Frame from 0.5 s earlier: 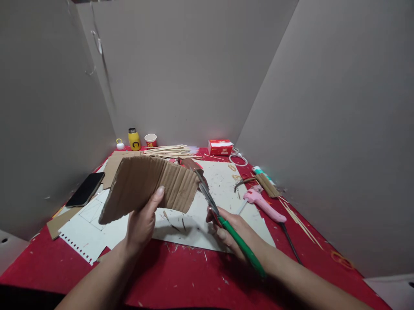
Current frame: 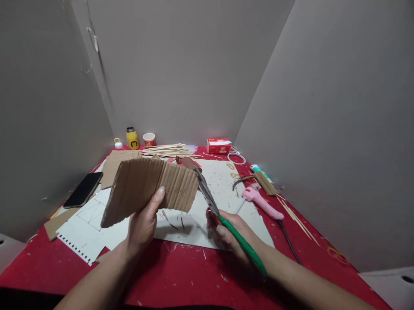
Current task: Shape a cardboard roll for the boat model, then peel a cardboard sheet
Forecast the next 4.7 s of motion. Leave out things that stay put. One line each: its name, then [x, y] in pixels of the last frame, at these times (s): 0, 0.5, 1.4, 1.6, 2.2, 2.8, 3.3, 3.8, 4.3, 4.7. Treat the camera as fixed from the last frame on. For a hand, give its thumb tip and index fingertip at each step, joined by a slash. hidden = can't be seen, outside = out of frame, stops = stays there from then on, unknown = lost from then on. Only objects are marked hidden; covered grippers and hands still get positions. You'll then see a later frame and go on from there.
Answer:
corrugated cardboard piece with printed characters: hidden hidden [178, 207] [183, 220] [185, 225] [182, 225] [170, 184] [175, 188] [159, 152] [152, 158]
scissors with green and orange handles: [219, 217] [219, 216] [228, 203] [221, 206] [222, 209] [223, 210] [216, 212] [219, 227] [232, 217] [232, 217]
right hand: [214, 227]/[216, 232] [209, 224]/[222, 233] [221, 215]/[219, 213] [214, 217]/[213, 211] [213, 220]/[214, 215] [214, 220]/[225, 224] [214, 223]/[228, 222] [229, 227]/[229, 216] [168, 162]/[165, 156] [154, 164]/[155, 156]

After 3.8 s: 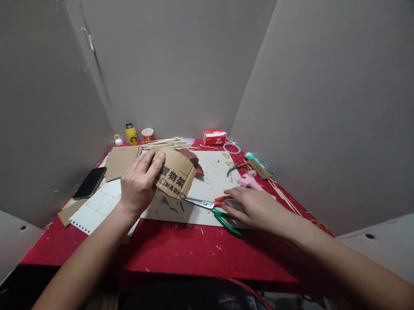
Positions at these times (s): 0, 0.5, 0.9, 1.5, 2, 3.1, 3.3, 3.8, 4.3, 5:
corrugated cardboard piece with printed characters: [173, 172] [158, 144] [152, 150] [155, 155] [170, 181] [171, 190] [173, 190] [175, 189] [177, 192] [172, 196]
scissors with green and orange handles: [214, 206] [230, 196] stops
plain cardboard boat hull: [151, 160] [151, 160] [151, 160] [152, 165] [167, 196] [177, 201] [178, 201] [176, 203] [172, 203] [173, 206]
left hand: [159, 171]/[166, 155] [151, 145]/[154, 140] [148, 153]/[151, 145] [150, 164]/[149, 152] [161, 195]/[160, 166] [167, 205]/[172, 173] [172, 208]/[173, 174] [155, 190]/[162, 169] [160, 189]/[161, 184] [158, 201]/[164, 193]
right hand: [222, 204]/[223, 196] [167, 152]/[164, 147] [154, 156]/[155, 149] [159, 164]/[160, 153] [177, 196]/[175, 167] [181, 203]/[177, 173] [182, 203]/[176, 175] [184, 199]/[175, 175] stops

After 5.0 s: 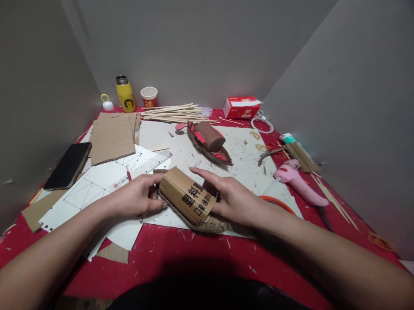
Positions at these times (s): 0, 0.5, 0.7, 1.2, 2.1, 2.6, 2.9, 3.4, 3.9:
corrugated cardboard piece with printed characters: [186, 195] [186, 191] [187, 189] [185, 186] [190, 191] [196, 196] [195, 195] [198, 195] [200, 193]
plain cardboard boat hull: [194, 221] [201, 215] [201, 211] [203, 206] [194, 209] [194, 215] [196, 215] [198, 217] [199, 216]
left hand: [165, 204]/[174, 191] [172, 201]/[175, 198] [173, 200]/[173, 197] [174, 198]/[168, 196] [179, 204]/[179, 197] [176, 207]/[179, 208] [176, 206]/[175, 206] [172, 206]/[181, 203] [171, 206]/[180, 208]
right hand: [205, 200]/[189, 169] [211, 195]/[191, 162] [211, 190]/[193, 159] [212, 190]/[193, 160] [211, 191]/[204, 191] [205, 189]/[201, 190] [204, 190]/[202, 191] [206, 192]/[201, 186] [210, 193]/[203, 193]

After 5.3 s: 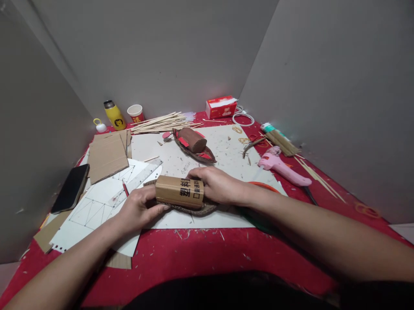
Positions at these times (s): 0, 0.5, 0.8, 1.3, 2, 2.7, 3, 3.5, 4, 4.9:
corrugated cardboard piece with printed characters: [180, 191] [178, 191] [178, 192] [176, 191] [175, 191] [173, 189] [174, 189] [173, 190] [177, 192] [197, 205]
scissors with green and orange handles: [260, 187] [260, 187] [260, 187] [260, 187] [248, 192] [238, 197] [294, 153] [250, 129] [248, 133] [248, 133]
plain cardboard boat hull: [184, 209] [185, 209] [185, 210] [185, 210] [190, 209] [191, 207] [190, 206] [190, 207] [196, 209] [195, 223]
left hand: [169, 205]/[175, 200] [170, 207]/[175, 202] [170, 207]/[174, 201] [168, 206]/[172, 201] [165, 205]/[169, 202] [166, 204]/[171, 199] [165, 204]/[170, 199] [165, 205]/[168, 201] [170, 206]/[173, 204] [178, 220]/[184, 216]

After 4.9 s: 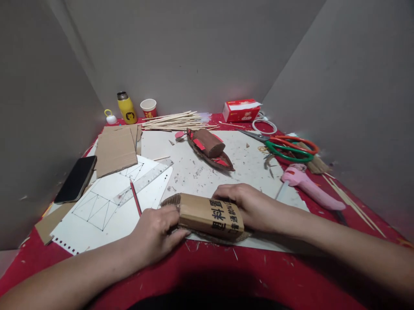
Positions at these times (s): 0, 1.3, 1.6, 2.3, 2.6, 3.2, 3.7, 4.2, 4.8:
corrugated cardboard piece with printed characters: [210, 215] [214, 213] [214, 211] [202, 199] [201, 199] [201, 201] [198, 199] stops
plain cardboard boat hull: [207, 236] [212, 236] [211, 234] [201, 219] [202, 219] [202, 219] [201, 216] stops
left hand: [188, 230]/[195, 225] [188, 232]/[195, 229] [188, 230]/[193, 228] [183, 222]/[187, 216] [186, 212]/[183, 212] [184, 218]/[188, 211] [183, 215]/[188, 206] [181, 212]/[184, 204] [182, 211]/[184, 205]
right hand: [223, 210]/[219, 214] [218, 214]/[217, 219] [217, 212]/[214, 215] [215, 202]/[213, 206] [215, 201]/[212, 204] [215, 198]/[209, 203] [217, 198]/[211, 203] [217, 197]/[212, 202] [217, 195]/[209, 199]

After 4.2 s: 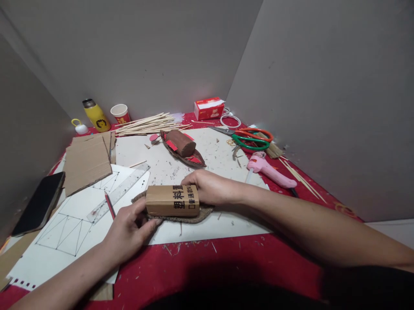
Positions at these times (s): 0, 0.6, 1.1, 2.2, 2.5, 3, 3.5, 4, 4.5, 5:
corrugated cardboard piece with printed characters: [173, 200] [173, 200] [175, 200] [175, 200] [175, 201] [174, 202] [177, 204] stops
plain cardboard boat hull: [176, 218] [176, 219] [178, 219] [177, 219] [177, 221] [177, 221] [179, 222] [179, 224] [180, 224] [183, 226]
left hand: [159, 219]/[161, 210] [160, 218]/[162, 211] [159, 221]/[163, 208] [160, 219]/[164, 204] [162, 220]/[168, 210] [162, 221]/[171, 209] [160, 223]/[168, 216] [160, 224]/[168, 216] [160, 226]/[168, 218] [160, 228]/[168, 219]

